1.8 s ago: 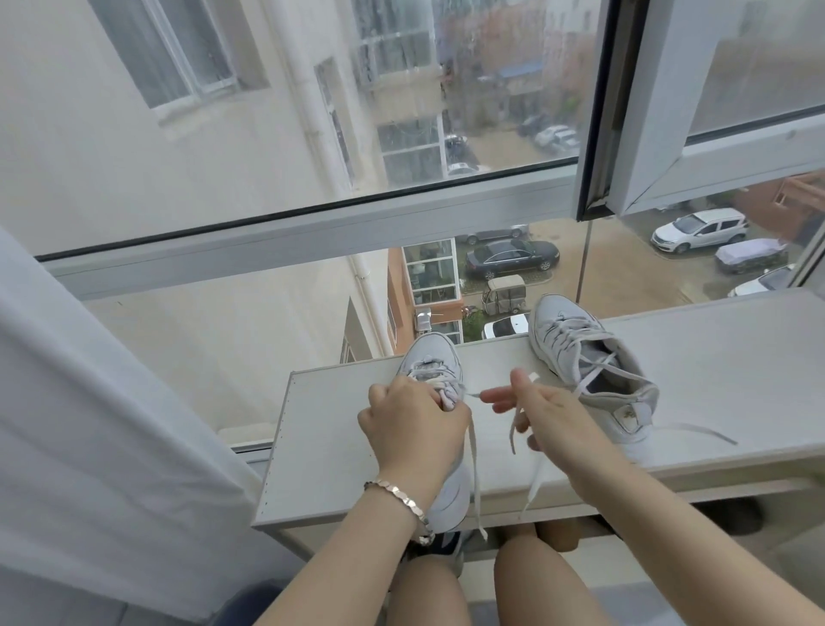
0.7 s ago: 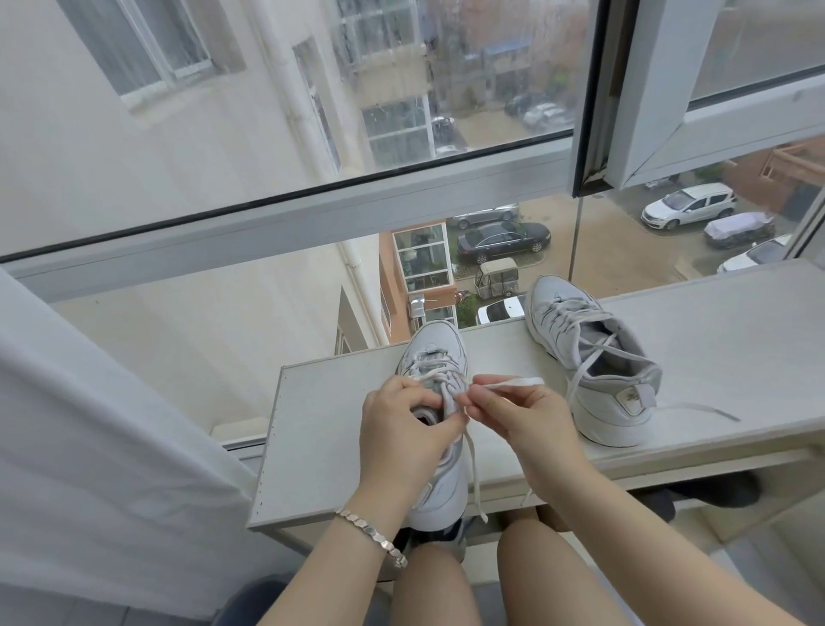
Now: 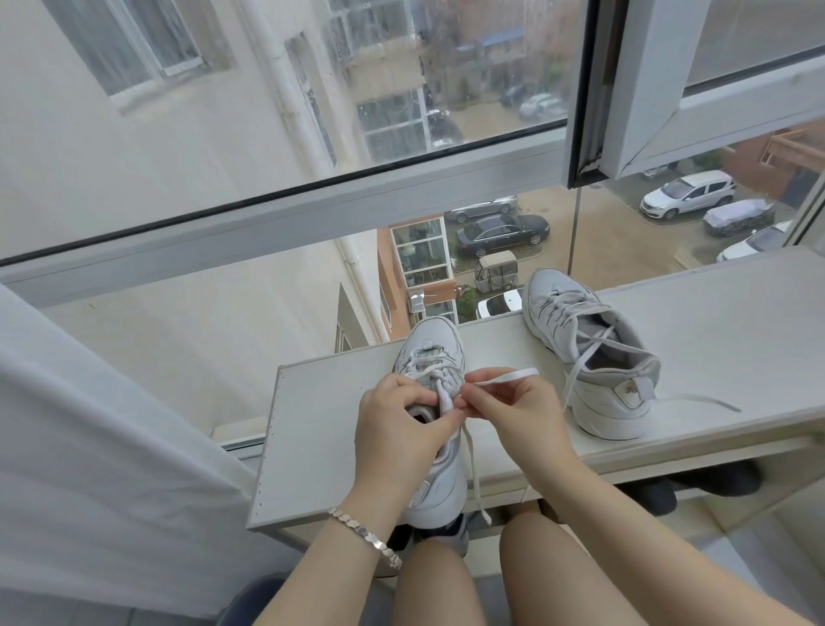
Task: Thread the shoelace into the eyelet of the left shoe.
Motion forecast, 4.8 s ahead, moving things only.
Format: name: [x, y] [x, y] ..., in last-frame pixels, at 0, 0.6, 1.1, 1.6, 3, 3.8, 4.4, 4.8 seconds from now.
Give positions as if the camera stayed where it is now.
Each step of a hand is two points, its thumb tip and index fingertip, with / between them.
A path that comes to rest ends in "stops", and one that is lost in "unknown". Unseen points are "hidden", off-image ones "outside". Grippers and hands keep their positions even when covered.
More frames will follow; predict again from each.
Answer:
white sneaker: [433, 421] [433, 422] [427, 422] [418, 418] [402, 427] stops
white shoelace: [459, 385] [452, 385] [422, 378] [396, 406] [373, 395] [379, 392] stops
left hand: [469, 405]/[450, 399] [441, 400]/[448, 397] [397, 387]/[411, 398] [288, 425]/[287, 447] [321, 370]/[362, 370] [336, 386]/[336, 391] [379, 404]/[370, 403] [386, 398]/[373, 400]
right hand: [461, 391]/[464, 387] [445, 399]/[444, 401] [440, 410]/[450, 400] [434, 405]/[452, 370] [394, 399]/[399, 431] [397, 395]/[397, 405] [378, 406]/[390, 424] [392, 409]/[386, 426]

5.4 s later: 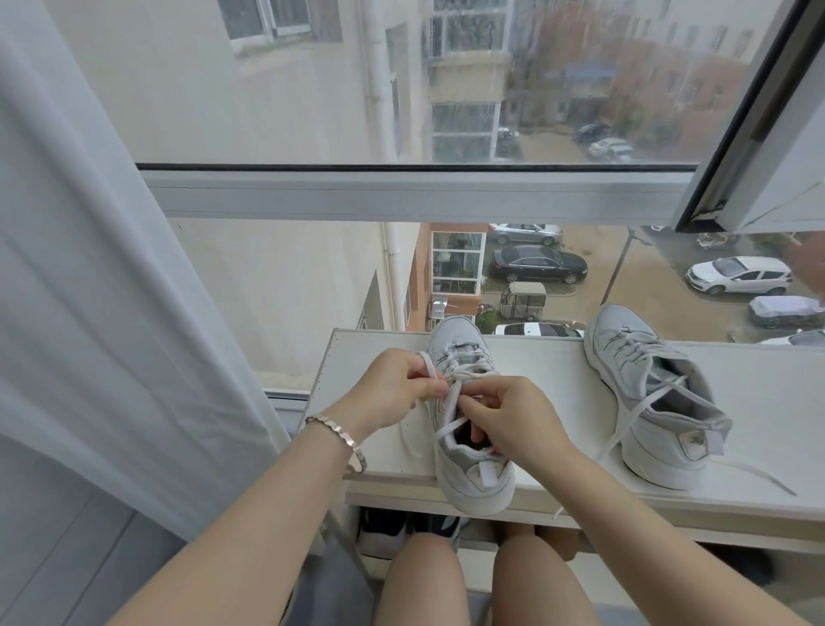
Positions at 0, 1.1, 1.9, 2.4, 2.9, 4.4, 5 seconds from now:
white sneaker: [465, 410] [461, 413] [464, 414] [468, 413] [483, 418] [486, 429] [487, 428]
white shoelace: [451, 377] [446, 381] [445, 385] [467, 376] [494, 392] [486, 407] [488, 405]
left hand: [447, 385]/[448, 388] [431, 394]/[438, 385] [448, 403]/[458, 398] [453, 398]/[435, 369] [470, 400]/[466, 369] [477, 356]/[476, 362] [477, 344]/[477, 354]
right hand: [458, 396]/[443, 406] [443, 405]/[437, 392] [448, 392]/[438, 399] [508, 369]/[499, 376] [586, 355]/[588, 378] [482, 355]/[488, 363] [495, 349]/[506, 334]

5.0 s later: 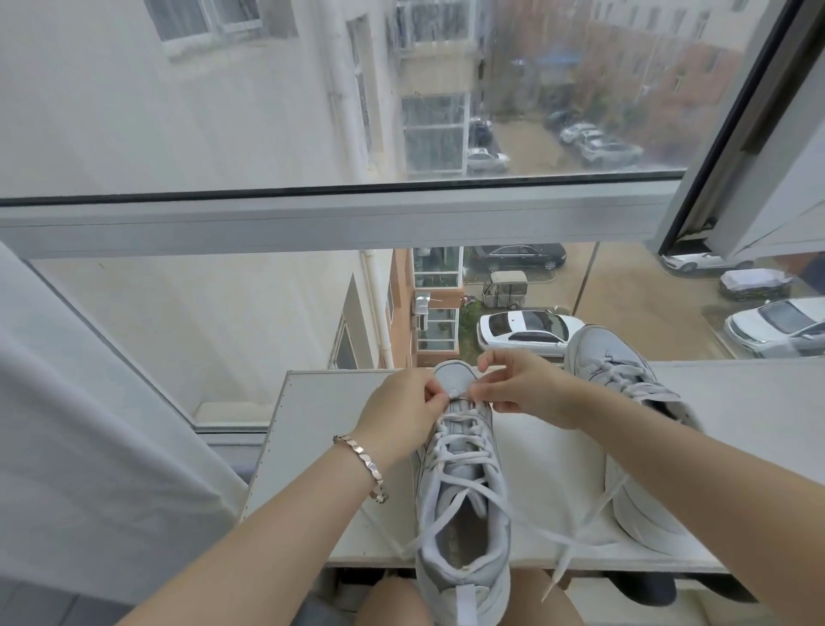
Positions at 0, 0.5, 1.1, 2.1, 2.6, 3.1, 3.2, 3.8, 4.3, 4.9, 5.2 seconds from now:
white sneaker: [462, 490] [466, 494] [467, 495] [480, 509] [478, 512] [478, 515] [475, 512] [470, 511] [457, 509] [460, 511] [449, 509]
white shoelace: [462, 462] [464, 466] [465, 465] [475, 488] [472, 485] [471, 485] [467, 483] [466, 482] [453, 480] stops
left hand: [446, 389]/[447, 400] [435, 404]/[432, 404] [442, 393]/[446, 400] [460, 433]/[456, 443] [434, 420]/[437, 443] [440, 423]/[448, 431] [445, 426]/[454, 430] [445, 428]/[433, 436] [422, 441]/[429, 432] [443, 426]/[436, 436] [431, 421]/[433, 430]
right hand: [466, 394]/[478, 378] [449, 399]/[455, 406] [453, 395]/[458, 402] [452, 435]/[468, 434] [463, 426]/[467, 431] [449, 420]/[449, 424] [448, 418]/[443, 419] [435, 428]/[437, 430] [432, 421]/[430, 419] [433, 415]/[432, 425] [435, 414]/[432, 422]

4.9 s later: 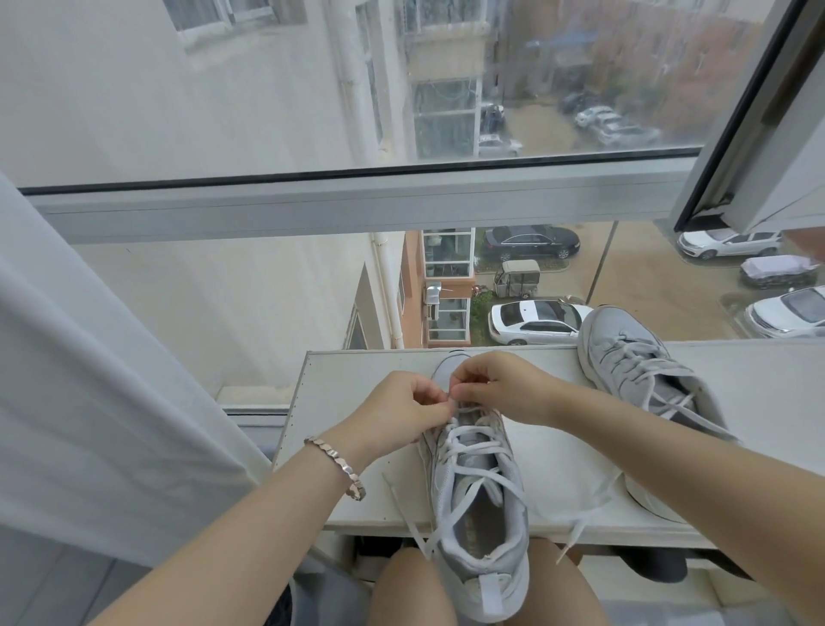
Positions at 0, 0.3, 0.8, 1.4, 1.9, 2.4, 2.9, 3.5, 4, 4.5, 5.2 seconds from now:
white sneaker: [474, 480] [464, 478] [461, 479] [461, 477] [460, 478] [462, 490] [465, 487] [462, 488] [462, 489] [460, 472] [461, 470]
white shoelace: [470, 452] [467, 449] [461, 450] [461, 448] [460, 449] [461, 464] [468, 465] [464, 455] [464, 461] [459, 436] [458, 433]
left hand: [458, 401]/[452, 410] [446, 395]/[448, 404] [439, 391]/[448, 412] [450, 390]/[454, 409] [447, 385]/[438, 410] [450, 437]/[443, 413] [450, 422]/[448, 418] [446, 412]/[446, 426] [451, 424]/[450, 437] [434, 406]/[438, 420] [435, 423]/[436, 438]
right hand: [448, 390]/[447, 399] [450, 390]/[447, 397] [449, 397]/[457, 395] [457, 397]/[466, 400] [473, 398]/[492, 417] [464, 441]/[475, 425] [478, 425]/[476, 415] [472, 415]/[487, 425] [467, 432]/[479, 440] [476, 412]/[485, 428] [486, 429]/[494, 450]

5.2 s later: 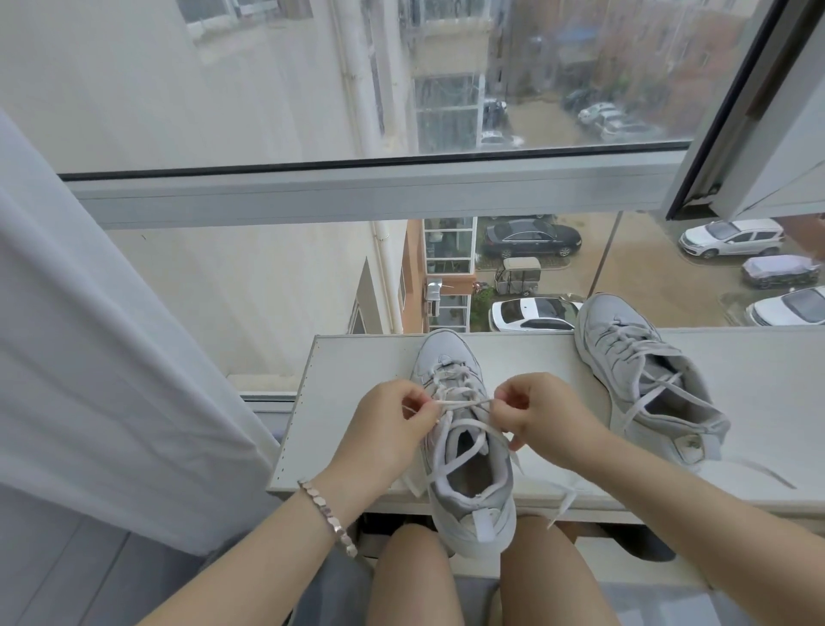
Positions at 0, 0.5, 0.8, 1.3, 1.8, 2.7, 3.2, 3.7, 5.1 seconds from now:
white shoelace: [460, 407] [454, 401] [459, 398] [467, 392] [461, 366] [470, 368] [471, 359] [450, 384] [462, 383]
left hand: [438, 398]/[440, 410] [438, 420]/[445, 390] [436, 415]/[455, 384] [453, 370]/[457, 392] [400, 277]/[431, 319] [477, 323]/[481, 359] [457, 298]/[469, 334] [371, 336]/[382, 356] [447, 383]/[420, 387]
right hand: [486, 404]/[494, 422] [477, 432]/[482, 403] [479, 419]/[493, 401] [482, 425]/[470, 429] [499, 290]/[486, 314] [463, 310]/[466, 296] [476, 308]/[462, 308] [552, 328]/[544, 340] [469, 329]/[466, 364]

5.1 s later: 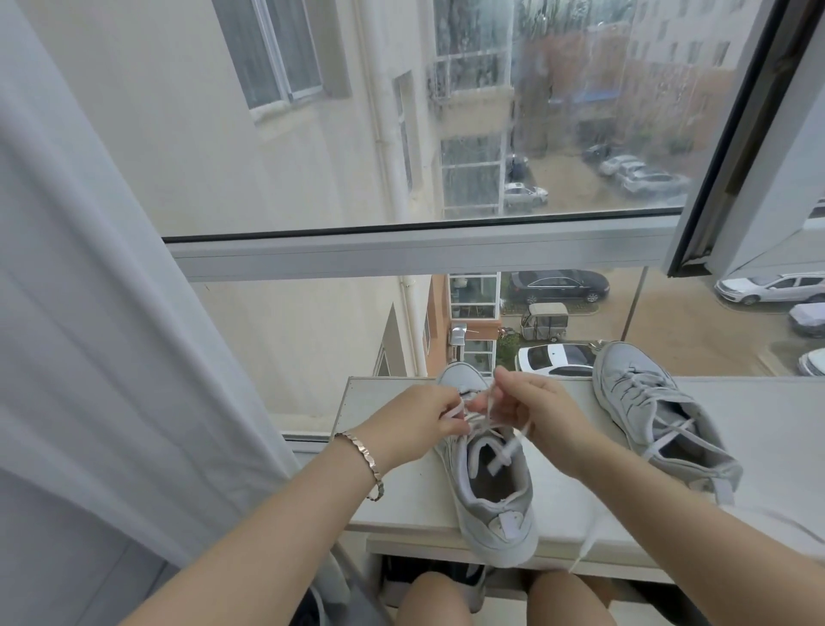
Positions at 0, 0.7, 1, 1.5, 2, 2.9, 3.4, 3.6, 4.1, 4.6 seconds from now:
white shoelace: [482, 421] [467, 411] [471, 415] [475, 419] [476, 416] [478, 419] [484, 426] [485, 422] [478, 429] [473, 426]
left hand: [469, 421]/[445, 424] [477, 361]/[475, 374] [472, 371]/[459, 357] [480, 404]/[486, 401] [481, 415]/[472, 415] [475, 415]/[469, 412] [452, 419]/[449, 425] [465, 395]/[463, 405] [490, 446]/[482, 425] [454, 412]/[457, 422]
right hand: [488, 372]/[486, 404] [471, 412]/[470, 426] [463, 399]/[467, 422] [471, 392]/[465, 415] [475, 406]/[472, 421] [496, 433]/[489, 427] [520, 427]/[524, 446] [498, 440]/[506, 453] [490, 427]/[463, 408] [494, 414]/[522, 442]

